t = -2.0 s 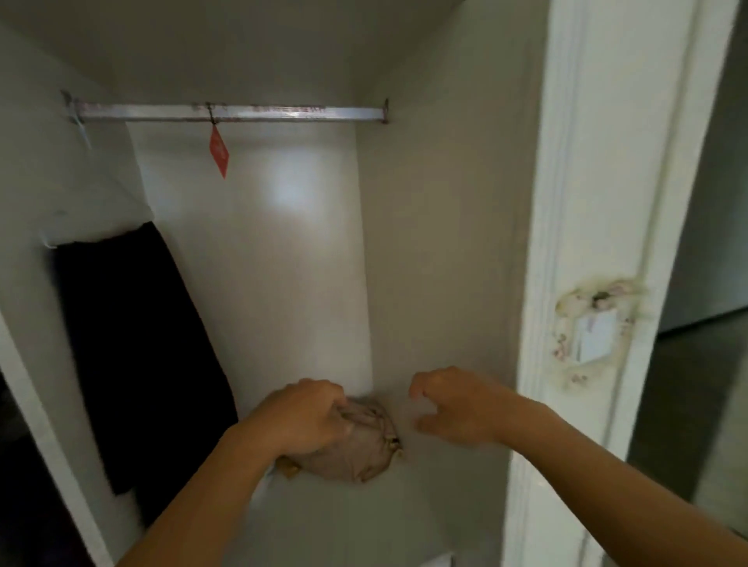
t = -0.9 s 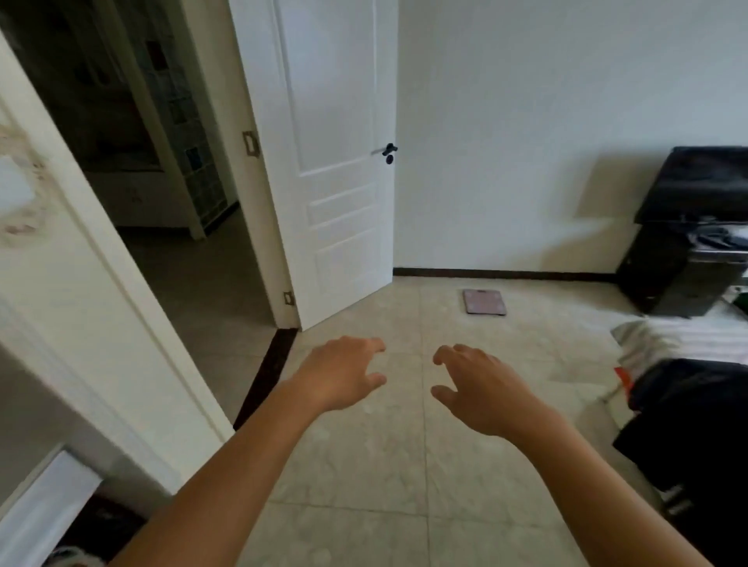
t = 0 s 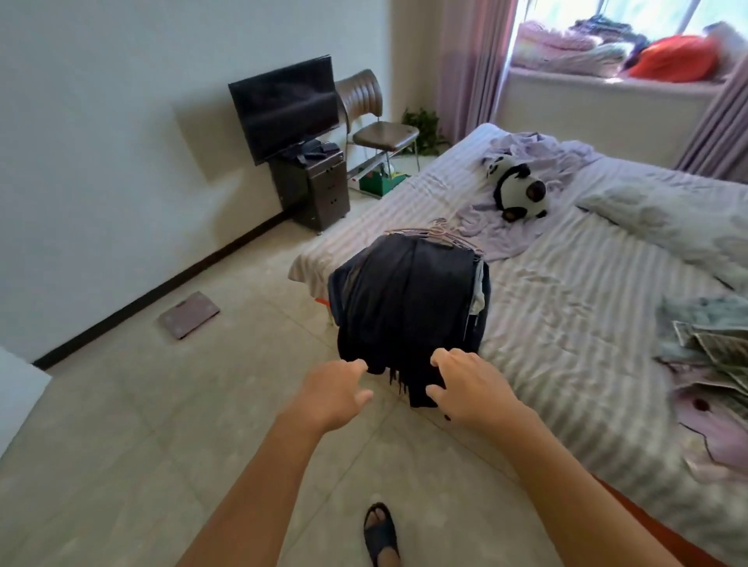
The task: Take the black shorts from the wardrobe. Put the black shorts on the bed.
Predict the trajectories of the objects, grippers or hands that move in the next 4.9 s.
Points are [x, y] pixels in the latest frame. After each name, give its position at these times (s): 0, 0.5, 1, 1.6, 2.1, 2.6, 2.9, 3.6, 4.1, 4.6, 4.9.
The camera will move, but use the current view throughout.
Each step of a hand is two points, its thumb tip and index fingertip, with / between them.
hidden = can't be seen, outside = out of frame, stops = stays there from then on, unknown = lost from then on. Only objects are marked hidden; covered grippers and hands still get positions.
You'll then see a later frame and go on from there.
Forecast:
black shorts on pink plastic hanger: [415, 306] [415, 306] [415, 306] [415, 306] [415, 306] [414, 299] [415, 272] [406, 225] [361, 213] [263, 291] [182, 398]
left hand: [372, 388]/[365, 359] [398, 296]/[396, 285] [413, 267]/[410, 263] [411, 226]/[408, 223] [402, 232]/[399, 217] [402, 234]/[397, 222] [395, 204]/[393, 208] [357, 161]/[358, 155] [306, 136]/[304, 127] [163, 188]/[157, 174] outside
right hand: [426, 379]/[433, 365] [429, 295]/[434, 289] [437, 268]/[442, 265] [461, 227]/[462, 225] [456, 237]/[468, 228] [454, 241]/[469, 236] [448, 204]/[454, 208] [418, 150]/[433, 155] [359, 120]/[358, 118] [242, 150]/[245, 154] [113, 208]/[122, 212]

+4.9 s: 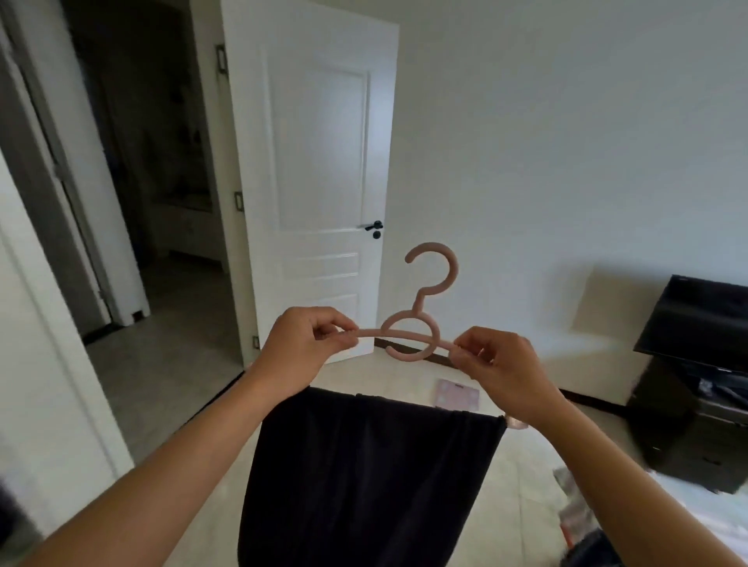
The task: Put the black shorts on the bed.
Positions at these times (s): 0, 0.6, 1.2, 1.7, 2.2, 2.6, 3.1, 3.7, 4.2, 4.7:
black shorts on pink plastic hanger: [365, 477] [182, 468] [4, 487] outside outside outside outside outside outside outside
left hand: [358, 336]/[361, 331] [96, 330]/[102, 322] outside outside outside outside outside outside outside outside
right hand: [449, 351]/[450, 357] [206, 315]/[209, 323] outside outside outside outside outside outside outside outside

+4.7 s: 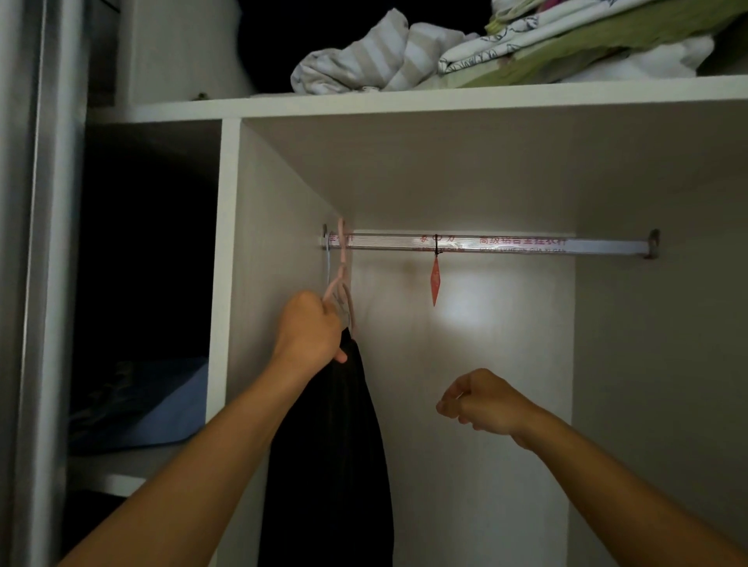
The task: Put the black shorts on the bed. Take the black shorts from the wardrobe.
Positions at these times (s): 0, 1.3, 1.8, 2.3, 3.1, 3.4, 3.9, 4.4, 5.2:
black shorts on pink plastic hanger: [333, 462] [323, 493] [323, 493] hidden hidden hidden hidden hidden hidden
left hand: [325, 305]/[331, 328] outside/[509, 514] unknown
right hand: [434, 403]/[439, 402] outside unknown

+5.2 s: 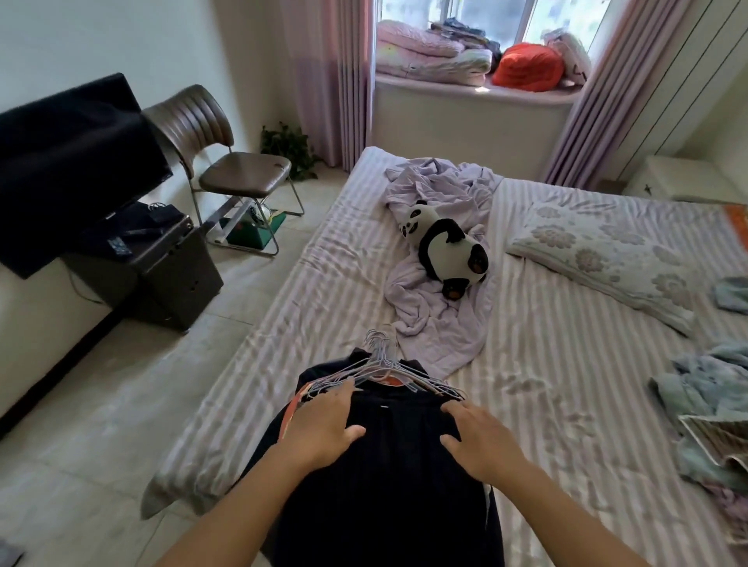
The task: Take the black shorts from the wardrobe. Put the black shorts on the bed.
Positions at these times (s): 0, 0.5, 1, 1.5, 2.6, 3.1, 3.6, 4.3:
black shorts on wire hanger: [392, 485] [392, 485] [392, 485] [387, 491] [367, 435] [308, 449] outside hidden
left hand: [365, 421]/[353, 371] [366, 396]/[354, 374] [353, 406]/[338, 376] [345, 397]/[341, 380] [327, 338]/[328, 344] [219, 334]/[217, 325] outside unknown
right hand: [440, 429]/[439, 399] [436, 398]/[441, 378] [420, 399]/[434, 375] [426, 391]/[434, 386] [399, 323]/[406, 330] [314, 299]/[312, 306] [187, 493]/[169, 538] unknown

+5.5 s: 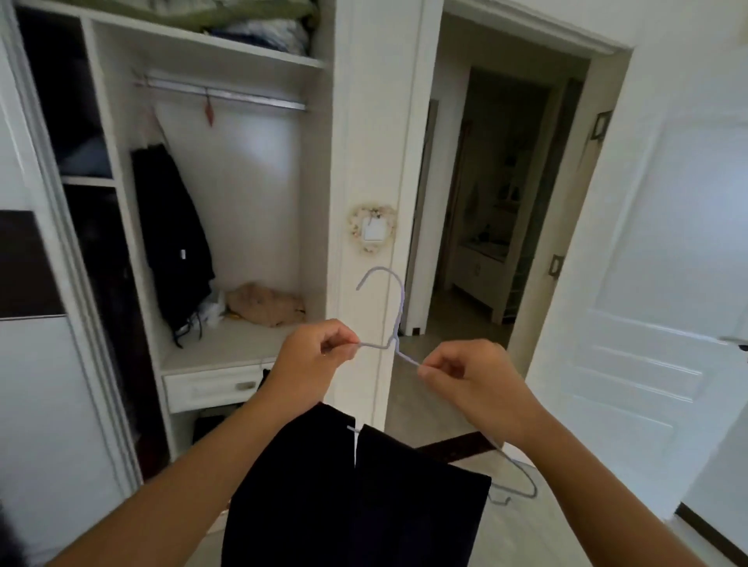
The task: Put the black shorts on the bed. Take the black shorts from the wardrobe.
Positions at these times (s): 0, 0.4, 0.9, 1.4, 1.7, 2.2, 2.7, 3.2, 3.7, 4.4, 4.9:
black shorts on wire hanger: [356, 497] [310, 430] [270, 362] [227, 318] [223, 298] [228, 252] [216, 221] [209, 208] [204, 215] [203, 228] [203, 228]
left hand: [354, 348]/[362, 351] [273, 303]/[283, 302] [216, 254]/[222, 253] [158, 221]/[160, 216] [158, 207]/[158, 201] [161, 161]/[159, 154] [151, 154]/[148, 156] [151, 150]/[148, 156] [149, 152]/[147, 156] [145, 150]/[143, 158] [206, 214]/[205, 215]
right hand: [416, 369]/[414, 377] [313, 306]/[319, 314] [247, 250]/[251, 259] [210, 204]/[211, 214] [204, 185]/[212, 196] [202, 153]/[204, 159] [188, 116]/[191, 122] [173, 95]/[174, 98] [168, 110]/[169, 116] [185, 150]/[186, 157] [217, 217]/[219, 215]

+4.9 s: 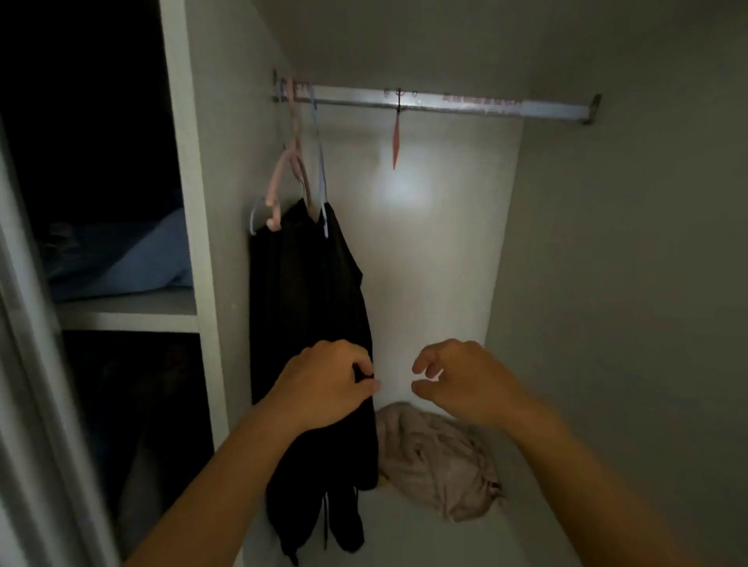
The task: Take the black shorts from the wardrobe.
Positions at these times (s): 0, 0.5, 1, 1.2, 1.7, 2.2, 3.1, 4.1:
left hand: [383, 380]/[377, 375] outside/[471, 543] outside unknown
right hand: [407, 384]/[408, 372] outside/[514, 561] unknown

